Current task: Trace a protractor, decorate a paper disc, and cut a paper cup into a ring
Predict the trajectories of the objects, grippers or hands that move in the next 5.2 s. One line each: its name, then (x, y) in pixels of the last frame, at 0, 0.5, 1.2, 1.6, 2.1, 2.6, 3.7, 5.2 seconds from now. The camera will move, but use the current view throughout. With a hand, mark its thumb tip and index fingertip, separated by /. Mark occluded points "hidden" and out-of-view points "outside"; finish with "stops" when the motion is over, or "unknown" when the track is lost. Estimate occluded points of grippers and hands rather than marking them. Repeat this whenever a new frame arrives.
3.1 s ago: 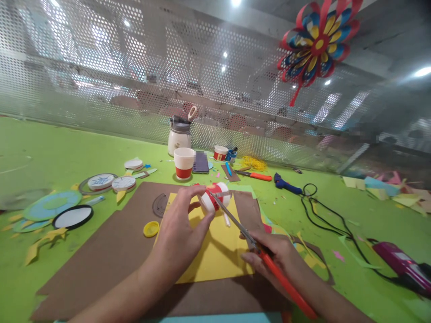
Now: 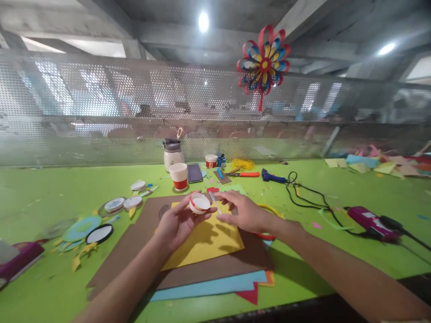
shallow white paper cup base with red stripe: (199, 204) (205, 207) (189, 193) (188, 192) (187, 192) (188, 193) (197, 203) (198, 206)
large scissors with red and yellow handles: (267, 230) (267, 230) (267, 230) (253, 213) (257, 209) (260, 202) (258, 230) (260, 231)
left hand: (194, 198)/(201, 192) (198, 201)/(205, 196) (186, 192)/(188, 186) (193, 199)/(183, 183) (194, 201)/(183, 185) (193, 201)/(187, 184) (200, 209)/(203, 191) (201, 212)/(205, 195)
right hand: (217, 218)/(211, 198) (222, 205)/(222, 207) (257, 221)/(249, 210) (263, 223)/(250, 207) (263, 214)/(254, 206) (256, 209)/(248, 201) (252, 249)/(244, 236) (257, 251)/(244, 227)

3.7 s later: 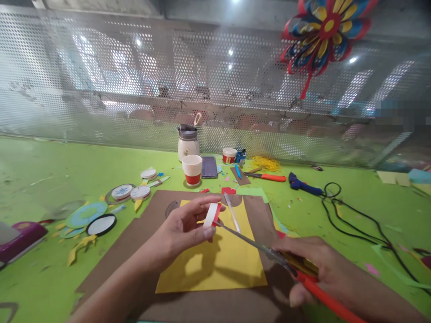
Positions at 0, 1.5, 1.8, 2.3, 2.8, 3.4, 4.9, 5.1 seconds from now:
shallow white paper cup base with red stripe: (212, 216) (213, 221) (213, 220) (212, 220) (215, 219) (216, 221) (208, 206) (209, 208)
large scissors with red and yellow handles: (291, 266) (289, 269) (288, 270) (287, 269) (289, 263) (293, 264) (293, 251) (294, 249)
left hand: (216, 229)/(222, 200) (216, 232)/(223, 206) (217, 233)/(223, 206) (217, 232)/(223, 206) (217, 230)/(223, 205) (219, 233)/(226, 208) (216, 214)/(212, 189) (214, 211)/(213, 191)
right hand: (283, 297)/(270, 269) (288, 296)/(268, 252) (285, 292)/(267, 256) (285, 291)/(268, 268) (288, 268)/(268, 259) (289, 271)/(270, 257) (288, 261)/(271, 253) (289, 257)/(272, 248)

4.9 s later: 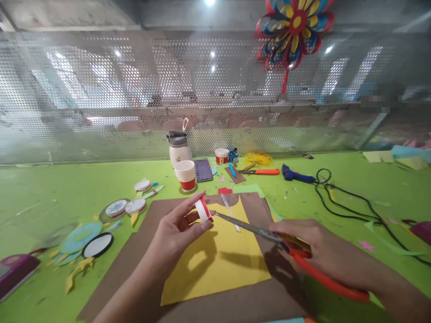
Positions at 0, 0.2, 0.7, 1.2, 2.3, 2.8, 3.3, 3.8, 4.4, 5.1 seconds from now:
shallow white paper cup base with red stripe: (203, 211) (204, 212) (207, 218) (212, 222) (211, 223) (212, 224) (212, 224) (212, 225) (213, 226) (214, 230)
large scissors with red and yellow handles: (286, 243) (286, 241) (288, 250) (290, 254) (292, 256) (294, 258) (294, 256) (294, 256) (295, 257) (291, 253)
left hand: (212, 218)/(206, 193) (209, 215)/(207, 195) (208, 220)/(213, 203) (213, 225)/(219, 208) (212, 228)/(218, 209) (211, 230)/(220, 211) (211, 229)/(218, 211) (210, 231)/(218, 210) (211, 232)/(219, 212) (214, 233)/(221, 213)
right hand: (287, 253)/(271, 248) (287, 248)/(271, 242) (286, 268)/(270, 255) (289, 274)/(272, 260) (284, 280)/(280, 272) (281, 271)/(288, 279) (282, 269)/(271, 267) (279, 264)/(280, 279) (279, 258)/(283, 282) (281, 262)/(285, 274)

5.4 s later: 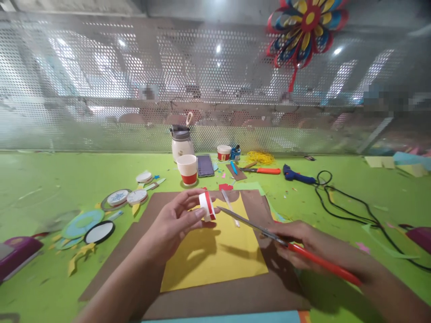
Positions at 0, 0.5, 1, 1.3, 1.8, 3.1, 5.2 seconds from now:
shallow white paper cup base with red stripe: (207, 205) (199, 196) (205, 201) (205, 200) (205, 199) (212, 208) (214, 207)
left hand: (207, 208)/(208, 194) (203, 199)/(196, 183) (209, 203)/(204, 189) (209, 202)/(202, 189) (210, 201)/(203, 188) (215, 214)/(216, 193) (218, 214)/(218, 196)
right hand: (271, 236)/(276, 258) (280, 256)/(263, 255) (287, 246)/(259, 231) (288, 245)/(260, 230) (291, 247)/(261, 229) (297, 247)/(267, 237) unknown

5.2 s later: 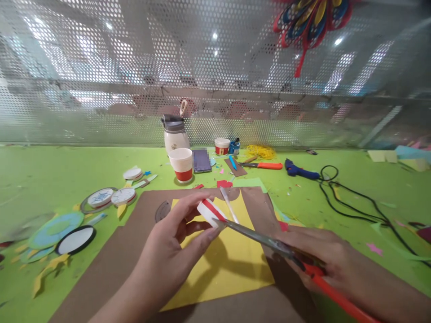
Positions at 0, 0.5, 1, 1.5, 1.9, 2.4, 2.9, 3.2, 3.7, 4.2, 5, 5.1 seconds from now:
shallow white paper cup base with red stripe: (211, 213) (213, 214) (215, 214) (215, 215) (215, 216) (211, 215) (209, 213) (221, 224) (253, 267) (222, 224) (245, 247) (248, 250)
large scissors with red and yellow handles: hidden hidden hidden (304, 267) (305, 268) (302, 267) (302, 261) (301, 233) (298, 259) (306, 207) (271, 222) (273, 221)
left hand: (217, 222)/(217, 198) (219, 222)/(216, 199) (223, 223)/(217, 201) (216, 224)/(216, 199) (217, 226)/(218, 200) (217, 220)/(216, 199) (216, 217)/(211, 199) (228, 234)/(226, 211) (255, 273)/(257, 245) (233, 229)/(212, 221) (253, 263)/(245, 252) (252, 262)/(246, 230)

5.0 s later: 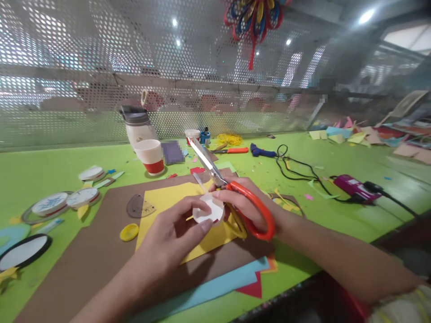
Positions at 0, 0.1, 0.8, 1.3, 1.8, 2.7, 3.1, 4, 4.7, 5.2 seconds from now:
shallow white paper cup base with red stripe: (208, 210) (211, 211) (219, 224) (186, 196) (160, 190) (175, 195) (175, 196) (174, 195) (168, 195) (165, 198)
large scissors with red and yellow handles: (228, 187) (229, 186) (229, 187) (241, 185) (247, 206) (248, 209) (247, 207) (248, 209) stops
left hand: (214, 218)/(209, 214) (212, 216)/(209, 197) (211, 209)/(217, 204) (170, 186)/(184, 179) (146, 180)/(166, 173) (162, 181)/(179, 174) (164, 180)/(180, 176) (164, 182)/(181, 176) (162, 182)/(172, 180) (155, 184)/(170, 179)
right hand: (212, 197)/(215, 200) (213, 196)/(218, 199) (220, 206)/(208, 201) (227, 193)/(217, 181) (238, 210)/(235, 218) (245, 211)/(230, 207) (247, 208)/(240, 213) (247, 211)/(230, 205) (249, 213)/(230, 207) (244, 212)/(227, 208)

